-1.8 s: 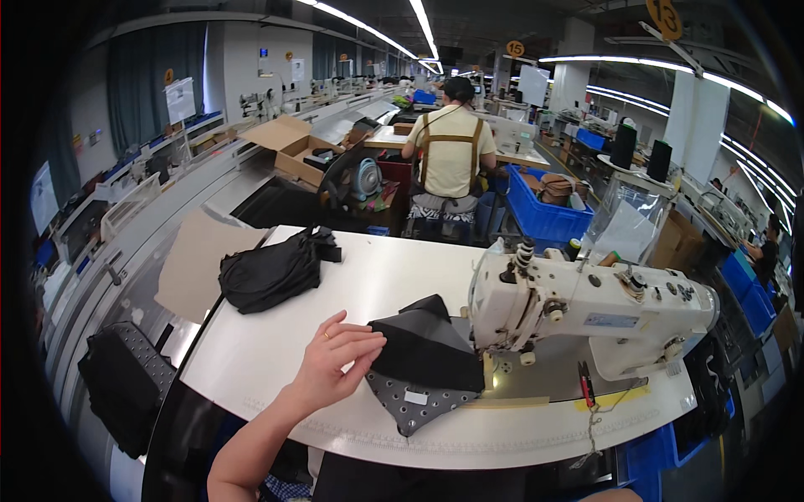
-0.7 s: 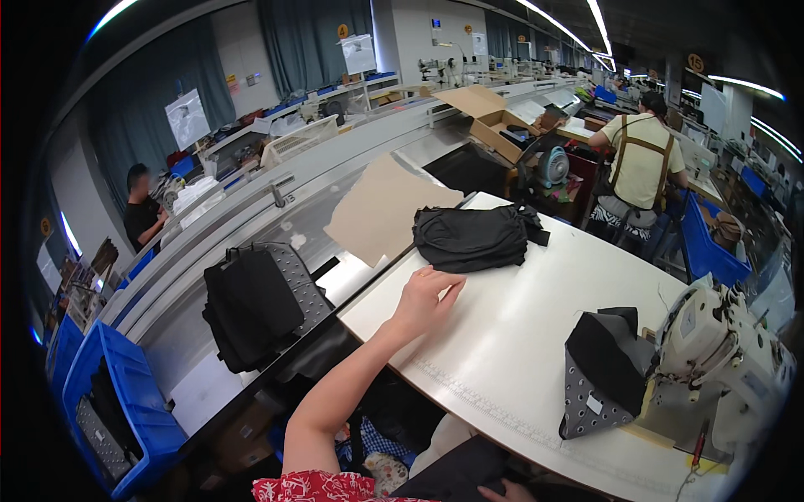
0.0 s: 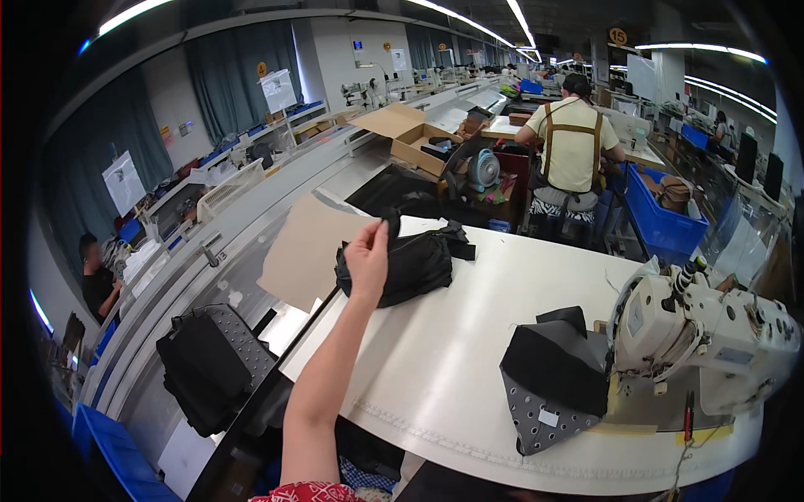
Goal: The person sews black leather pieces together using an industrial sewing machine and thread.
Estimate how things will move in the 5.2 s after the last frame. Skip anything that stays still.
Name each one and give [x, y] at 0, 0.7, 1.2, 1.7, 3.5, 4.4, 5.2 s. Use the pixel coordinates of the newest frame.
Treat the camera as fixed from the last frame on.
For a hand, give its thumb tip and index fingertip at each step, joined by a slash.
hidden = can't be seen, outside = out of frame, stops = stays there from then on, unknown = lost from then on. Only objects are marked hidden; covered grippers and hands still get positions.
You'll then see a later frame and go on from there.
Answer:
black bag panel with grey strip: [404, 257] [520, 466] [541, 467] [549, 469] outside [530, 356] [523, 359]
grey patterned panel with black band: [555, 376] [555, 376] [555, 376] [555, 376] [555, 376] [511, 436] [526, 433]
left hand: [388, 227]/[390, 225] [523, 434]/[524, 409] [533, 449]/[536, 427] [515, 454]/[505, 450] [517, 479]/[541, 470] [562, 405]/[586, 391] [572, 398]/[593, 392]
right hand: outside/[515, 492] [561, 435]/[569, 428] [580, 440]/[578, 430] [595, 448]/[604, 434] [552, 482]/[559, 470] [553, 467]/[568, 421] [572, 456]/[577, 437]

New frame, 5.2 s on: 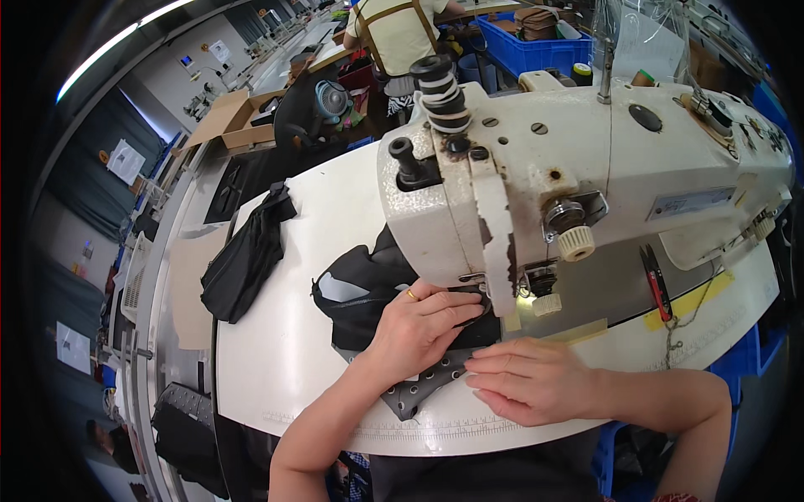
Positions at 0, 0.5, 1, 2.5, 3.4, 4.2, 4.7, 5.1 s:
black bag panel with grey strip: [367, 307] [364, 307] [361, 304] [372, 307] [366, 301] [367, 296] stops
grey patterned panel with black band: [421, 387] [419, 387] [425, 386] [425, 386] [428, 376] [432, 368] [431, 360] [430, 361]
left hand: [457, 325]/[479, 310] [453, 332]/[475, 320] [451, 335]/[481, 320] [464, 336]/[484, 314] [472, 321]/[482, 305] [471, 313]/[482, 299] [470, 305]/[479, 290] [471, 304]/[480, 290]
right hand: [482, 406]/[477, 381] [513, 376]/[496, 356] [510, 378]/[494, 360] [517, 359]/[504, 344] [516, 323]/[506, 302] [517, 324]/[501, 301] stops

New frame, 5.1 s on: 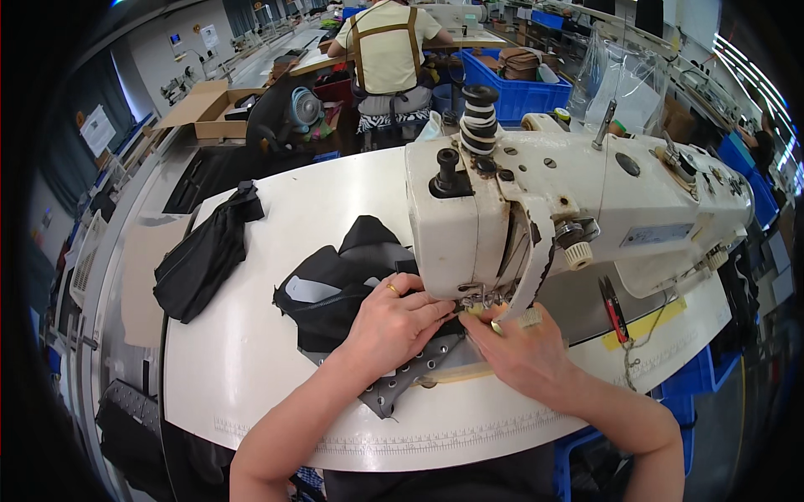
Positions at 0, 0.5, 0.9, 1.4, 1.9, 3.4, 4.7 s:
black bag panel with grey strip: [337, 301] [336, 301] [337, 295] [340, 290] [336, 290] [332, 434] [382, 494]
grey patterned panel with black band: [402, 374] [398, 379] [399, 372] [412, 365] [410, 364] [297, 339] [311, 362]
left hand: [441, 321]/[451, 307] [437, 323]/[451, 309] [438, 316]/[449, 304] [448, 314]/[457, 301] [433, 319]/[438, 303] [336, 427]/[353, 422] [353, 495]/[351, 489]
right hand: [487, 338]/[471, 315] [492, 343]/[472, 318] [488, 344]/[469, 323] [487, 342]/[473, 325] [486, 368]/[467, 366] [343, 457]/[338, 434] [456, 477]/[426, 465]

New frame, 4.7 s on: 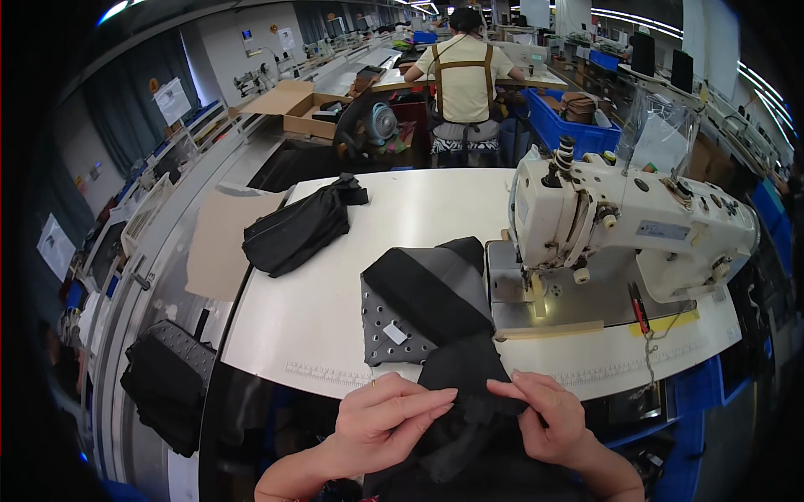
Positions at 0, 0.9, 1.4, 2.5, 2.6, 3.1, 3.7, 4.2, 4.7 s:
black bag panel with grey strip: [467, 408] [448, 397] [401, 392] [367, 396] [364, 396] [431, 287] [431, 307] [428, 294] [435, 287]
grey patterned panel with black band: [423, 301] [402, 308] [381, 315] hidden hidden [414, 374] [466, 373] [465, 364] [469, 363]
left hand: [441, 409]/[453, 389] [472, 457]/[479, 444] [411, 417]/[418, 407] [360, 459]/[342, 430] [348, 415]/[327, 387] [501, 345]/[512, 318] [502, 345]/[507, 322] [485, 331]/[505, 309] [491, 322]/[510, 303]
right hand: [520, 407]/[509, 376] [504, 390]/[495, 381] [394, 286]/[398, 271] [430, 471]/[430, 451] [409, 405]/[401, 384] [486, 309]/[471, 312] [539, 329]/[540, 324] [532, 350]/[520, 332] [532, 355]/[520, 336]

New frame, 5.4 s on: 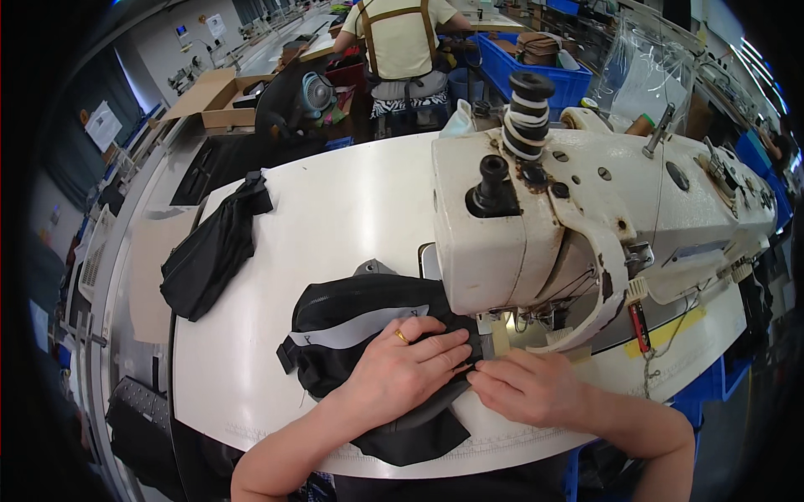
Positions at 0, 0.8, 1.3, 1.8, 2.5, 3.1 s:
black bag panel with grey strip: [354, 336] [357, 313] [361, 309] [356, 304] [357, 288] [372, 280]
grey patterned panel with black band: [417, 422] [425, 393] [427, 391] [423, 384] [424, 367] [436, 358]
left hand: [451, 372]/[464, 348] [456, 340]/[472, 322] [456, 339]/[478, 322] [453, 335]/[469, 320] [457, 321]/[468, 304] [468, 314]/[476, 299]
right hand: [489, 392]/[480, 377] [495, 362]/[490, 349] [505, 342]/[502, 326] [502, 346]/[493, 321] [505, 351]/[490, 329] [521, 330]/[510, 326]

